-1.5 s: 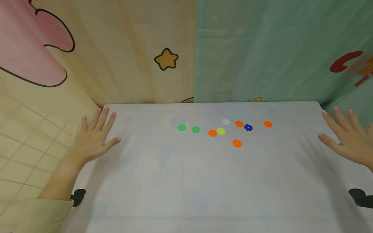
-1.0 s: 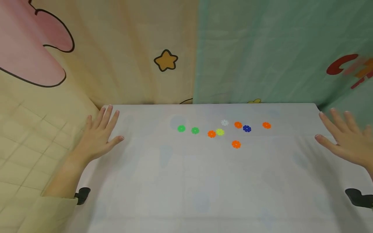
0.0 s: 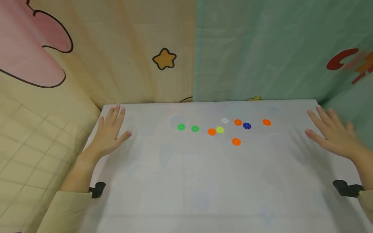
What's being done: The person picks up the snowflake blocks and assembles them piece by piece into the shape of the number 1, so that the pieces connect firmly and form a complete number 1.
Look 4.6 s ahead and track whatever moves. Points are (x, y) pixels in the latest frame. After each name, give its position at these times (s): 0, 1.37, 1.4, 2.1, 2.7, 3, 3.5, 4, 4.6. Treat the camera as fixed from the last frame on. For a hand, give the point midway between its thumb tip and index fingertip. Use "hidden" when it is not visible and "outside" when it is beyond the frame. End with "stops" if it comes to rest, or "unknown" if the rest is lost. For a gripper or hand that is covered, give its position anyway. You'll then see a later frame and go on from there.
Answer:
green snowflake block: (181, 127) (181, 127) (181, 127) (181, 126) (181, 126) (181, 126) (190, 129) (202, 135) (212, 139)
orange snowflake block: (236, 142) (236, 142) (236, 142) (235, 141) (236, 141) (237, 141) (236, 135) (225, 131) (217, 133)
left hand: (126, 120) (180, 122) (180, 122) (180, 125) (180, 126) (181, 126) (189, 130) (202, 137) (211, 139)
right hand: (309, 121) (239, 134) (239, 135) (237, 142) (236, 142) (237, 141) (237, 135) (225, 132) (218, 133)

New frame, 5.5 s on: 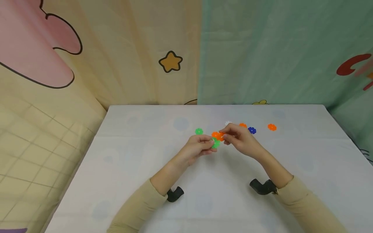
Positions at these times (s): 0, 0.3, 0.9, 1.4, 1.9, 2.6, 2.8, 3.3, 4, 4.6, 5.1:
green snowflake block: (215, 143) (214, 145) (212, 150) (212, 147) (212, 151) (209, 155) (207, 156) (202, 150) (208, 152) stops
orange snowflake block: (220, 137) (219, 138) (216, 145) (217, 142) (216, 144) (213, 147) (212, 147) (205, 141) (211, 143) stops
left hand: (214, 142) (213, 143) (211, 148) (212, 145) (214, 144) (214, 147) (211, 146) (205, 140) (211, 144) stops
right hand: (221, 137) (220, 139) (217, 146) (218, 143) (216, 143) (214, 145) (218, 144) (248, 134) (274, 130) stops

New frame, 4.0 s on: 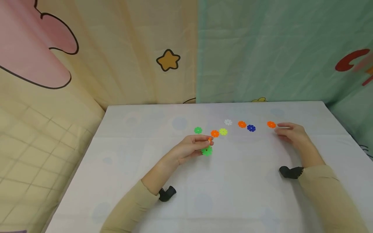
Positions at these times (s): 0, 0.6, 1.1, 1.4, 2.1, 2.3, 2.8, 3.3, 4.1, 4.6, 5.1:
orange snowflake block: (272, 125) (271, 124) (271, 126) (266, 126) (253, 125) (247, 125) (229, 129) (216, 137) (216, 138) stops
right hand: (274, 128) (272, 124) (272, 127) (268, 125) (254, 124) (248, 124) (230, 128) (219, 135) (218, 137) (217, 137) (218, 140)

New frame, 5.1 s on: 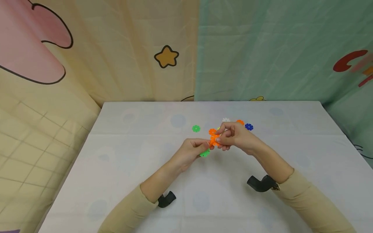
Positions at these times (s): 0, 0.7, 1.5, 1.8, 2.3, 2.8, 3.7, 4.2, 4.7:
green snowflake block: (205, 153) (206, 154) (206, 158) (206, 160) (207, 160) (201, 158) (197, 156) stops
orange snowflake block: (210, 146) (211, 146) (210, 151) (209, 153) (210, 153) (204, 150) stops
orange snowflake block: (216, 140) (216, 140) (214, 144) (213, 145) (213, 145) (207, 143) stops
left hand: (211, 144) (212, 144) (210, 144) (211, 145) (211, 146) (205, 144) stops
right hand: (217, 139) (217, 137) (214, 141) (213, 142) (215, 143) (227, 138) (255, 127) (254, 126) (250, 125)

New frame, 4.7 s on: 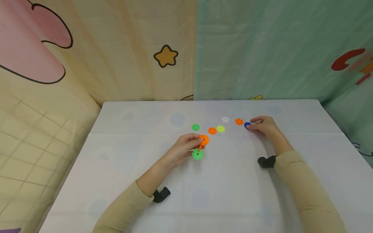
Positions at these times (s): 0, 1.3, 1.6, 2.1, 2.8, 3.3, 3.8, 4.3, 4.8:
green snowflake block: (198, 154) (199, 153) (201, 154) (201, 154) (200, 154) (199, 156) (201, 161) (199, 160) (200, 156)
orange snowflake block: (201, 147) (202, 147) (205, 147) (205, 147) (205, 147) (204, 149) (206, 154) (204, 153) (204, 149)
orange snowflake block: (205, 140) (206, 140) (208, 140) (210, 140) (210, 142) (210, 144) (212, 149) (210, 148) (211, 144)
blue snowflake block: (248, 125) (244, 128) (235, 128) (220, 132) (216, 133) (215, 135) (216, 139) (212, 139) (214, 136)
left hand: (203, 141) (204, 140) (207, 140) (208, 141) (207, 142) (209, 143) (211, 148) (209, 147) (209, 144)
right hand: (249, 124) (244, 126) (236, 127) (220, 132) (216, 132) (216, 135) (218, 142) (215, 142) (216, 136)

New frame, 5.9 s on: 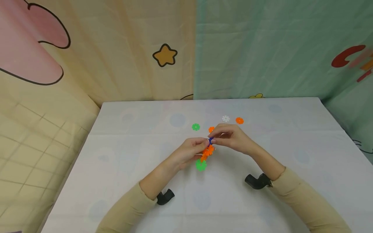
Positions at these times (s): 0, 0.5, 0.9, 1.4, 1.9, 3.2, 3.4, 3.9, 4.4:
orange snowflake block: (240, 120) (240, 120) (240, 120) (240, 120) (239, 120) (226, 125) (222, 128) (215, 132) (214, 134)
right hand: (210, 142) (220, 131) (237, 117) (245, 118) (239, 119) (226, 124) (221, 126) (214, 130) (212, 133)

